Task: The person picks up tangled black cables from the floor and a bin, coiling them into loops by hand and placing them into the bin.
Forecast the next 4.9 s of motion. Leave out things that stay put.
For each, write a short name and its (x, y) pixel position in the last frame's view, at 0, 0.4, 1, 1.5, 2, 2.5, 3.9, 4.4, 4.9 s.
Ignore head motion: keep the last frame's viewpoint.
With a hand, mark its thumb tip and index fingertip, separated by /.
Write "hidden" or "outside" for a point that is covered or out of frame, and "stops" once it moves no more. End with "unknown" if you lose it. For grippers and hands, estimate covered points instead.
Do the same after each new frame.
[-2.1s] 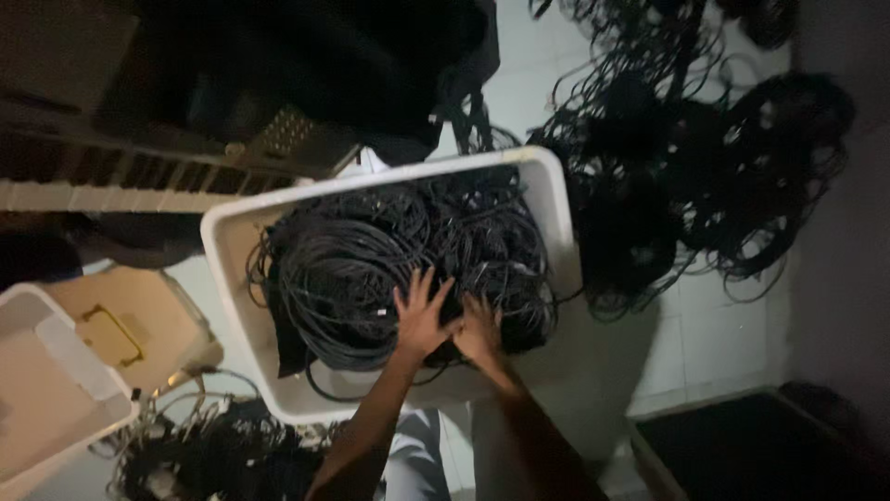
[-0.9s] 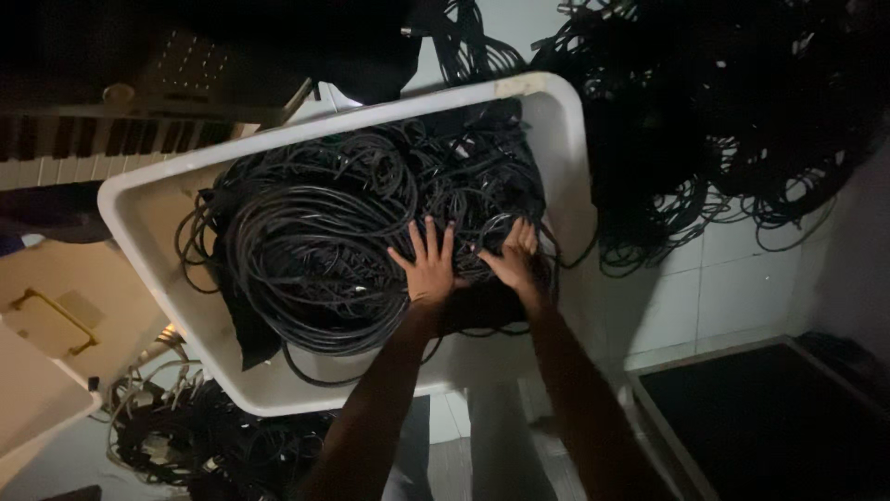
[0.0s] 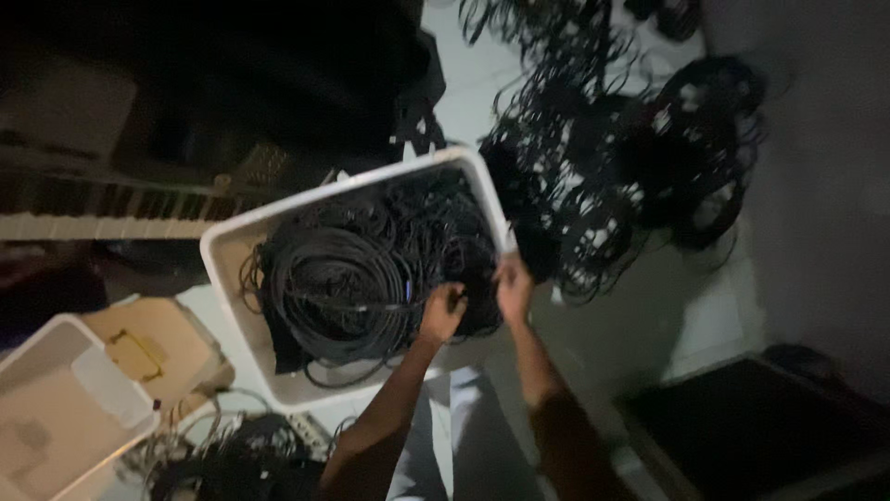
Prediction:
short thin black cable: (470, 289) (440, 402) outside outside outside outside hidden hidden hidden
left hand: (462, 302)/(459, 288) (431, 367)/(458, 385) outside outside outside outside (362, 479)/(373, 451) (320, 473)/(322, 451) outside
right hand: (504, 266)/(500, 265) (428, 452)/(443, 458) outside/(399, 475) outside outside outside (370, 419)/(344, 379) (346, 456)/(322, 401) outside/(389, 441)

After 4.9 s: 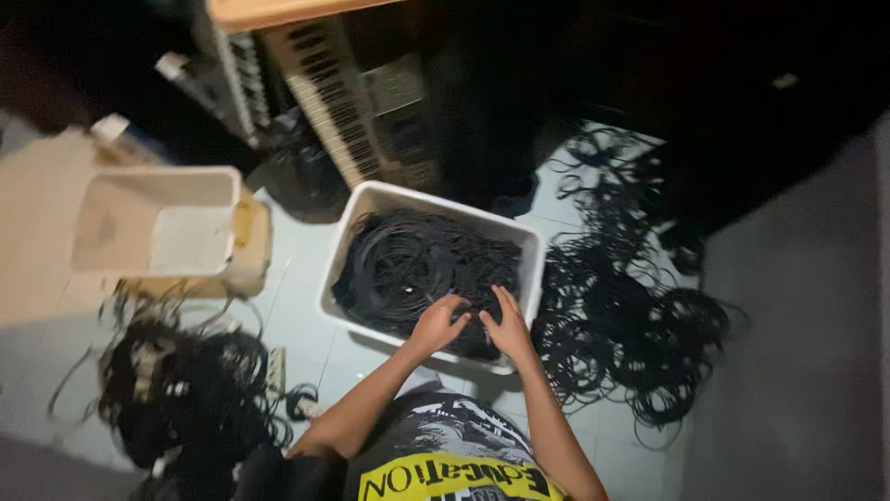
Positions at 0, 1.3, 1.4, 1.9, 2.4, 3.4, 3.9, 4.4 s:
coiled black cable bundle: hidden hidden hidden hidden hidden hidden (630, 327) (600, 353)
left hand: (467, 316)/(465, 304) outside outside (855, 490)/outside (856, 411)/(870, 378) (677, 304)/(670, 287) (618, 345)/(607, 332) (604, 364)/(595, 351)
right hand: (484, 313)/(495, 287) outside outside outside (884, 418)/outside (686, 306)/(689, 295) (639, 329)/(641, 321) (605, 363)/(600, 348)

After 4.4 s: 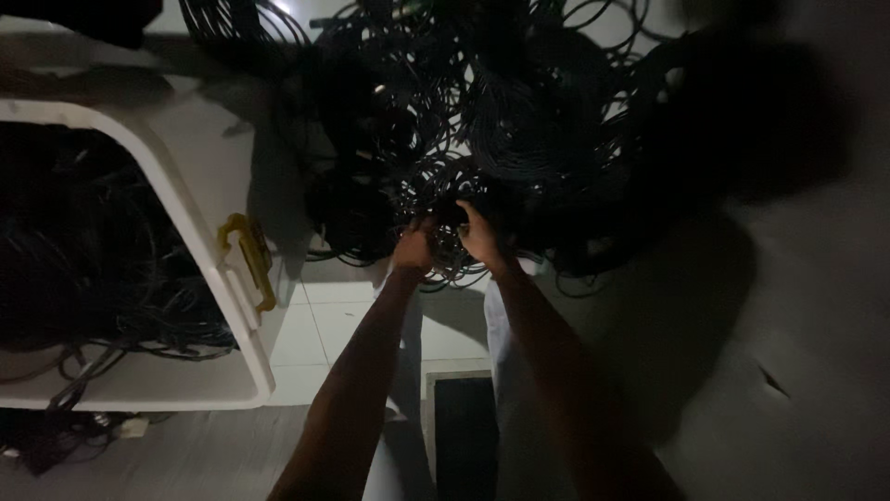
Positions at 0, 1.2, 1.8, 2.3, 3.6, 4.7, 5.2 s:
coiled black cable bundle: (448, 218) (450, 391) outside outside hidden hidden outside
left hand: (441, 246)/(434, 218) (430, 419)/(449, 381) outside unknown
right hand: (459, 231)/(458, 200) (445, 422)/(455, 396) unknown

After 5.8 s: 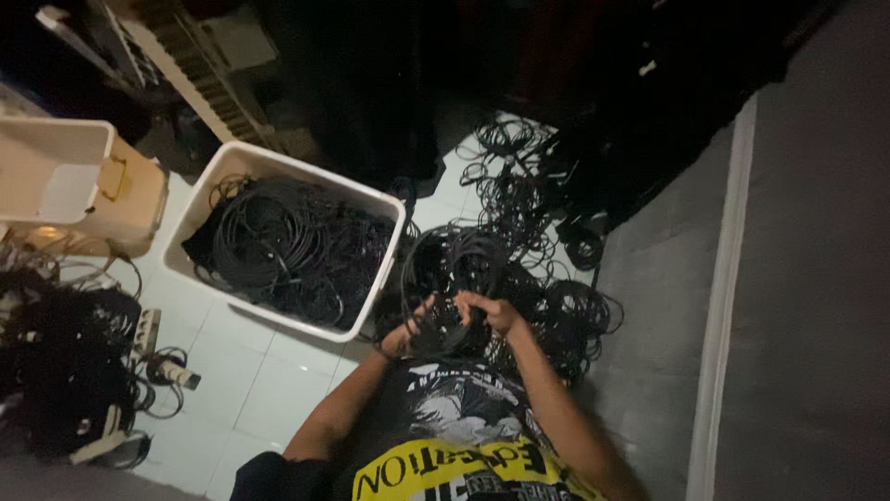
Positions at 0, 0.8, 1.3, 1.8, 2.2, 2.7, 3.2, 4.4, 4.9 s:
coiled black cable bundle: (456, 280) (463, 270) (466, 270) (518, 242) (498, 239) (460, 259) (448, 271) (384, 473) outside
left hand: (427, 290)/(459, 309) (454, 283)/(463, 277) (463, 300)/(472, 296) (381, 235)/(427, 248) (398, 243)/(431, 235) (451, 275)/(451, 281) (444, 286)/(419, 275) (397, 476)/(392, 466) outside/(357, 497)
right hand: (470, 294)/(466, 314) (467, 293)/(471, 276) (470, 288)/(470, 279) (519, 240)/(517, 244) (499, 247)/(495, 243) (458, 285)/(452, 280) (446, 309)/(442, 309) (404, 483)/(400, 476) outside

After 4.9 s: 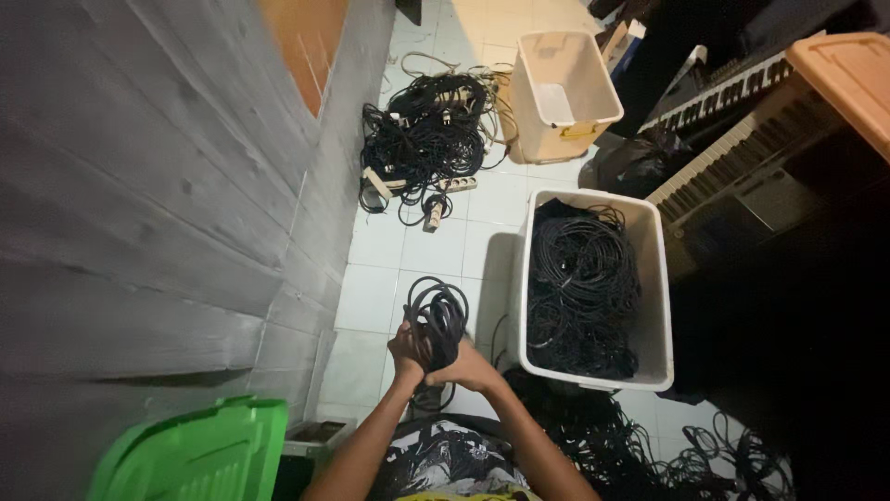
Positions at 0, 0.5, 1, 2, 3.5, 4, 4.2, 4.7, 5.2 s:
coiled black cable bundle: (435, 323) (496, 286) (544, 226) (642, 110) (692, 110) (664, 124) (660, 122) (561, 222) (561, 222)
left hand: (423, 326)/(428, 331) (482, 290)/(482, 285) (531, 233)/(526, 245) (618, 101)/(615, 105) (682, 72)/(682, 64) (656, 96)/(667, 71) (645, 103)/(667, 93) (651, 89)/(677, 86) (607, 142)/(627, 146)
right hand: (426, 383)/(426, 336) (492, 312)/(491, 304) (541, 246)/(544, 236) (620, 122)/(621, 120) (675, 114)/(683, 113) (649, 125)/(645, 150) (645, 121)/(655, 146) (635, 130)/(656, 148) (604, 153)/(632, 163)

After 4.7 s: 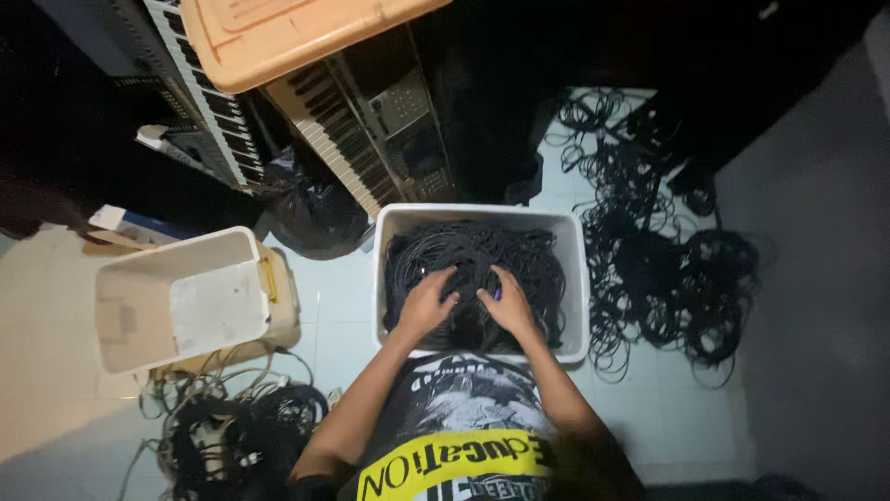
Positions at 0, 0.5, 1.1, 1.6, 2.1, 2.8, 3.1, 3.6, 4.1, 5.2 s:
left hand: (456, 296)/(452, 268) (520, 352)/(523, 327) (642, 422)/(652, 397) outside outside outside outside outside outside (749, 360)/(742, 343)
right hand: (481, 294)/(495, 269) (524, 345)/(535, 316) (655, 423)/(683, 400) outside outside outside outside outside (885, 484)/(867, 456) (785, 356)/(788, 329)

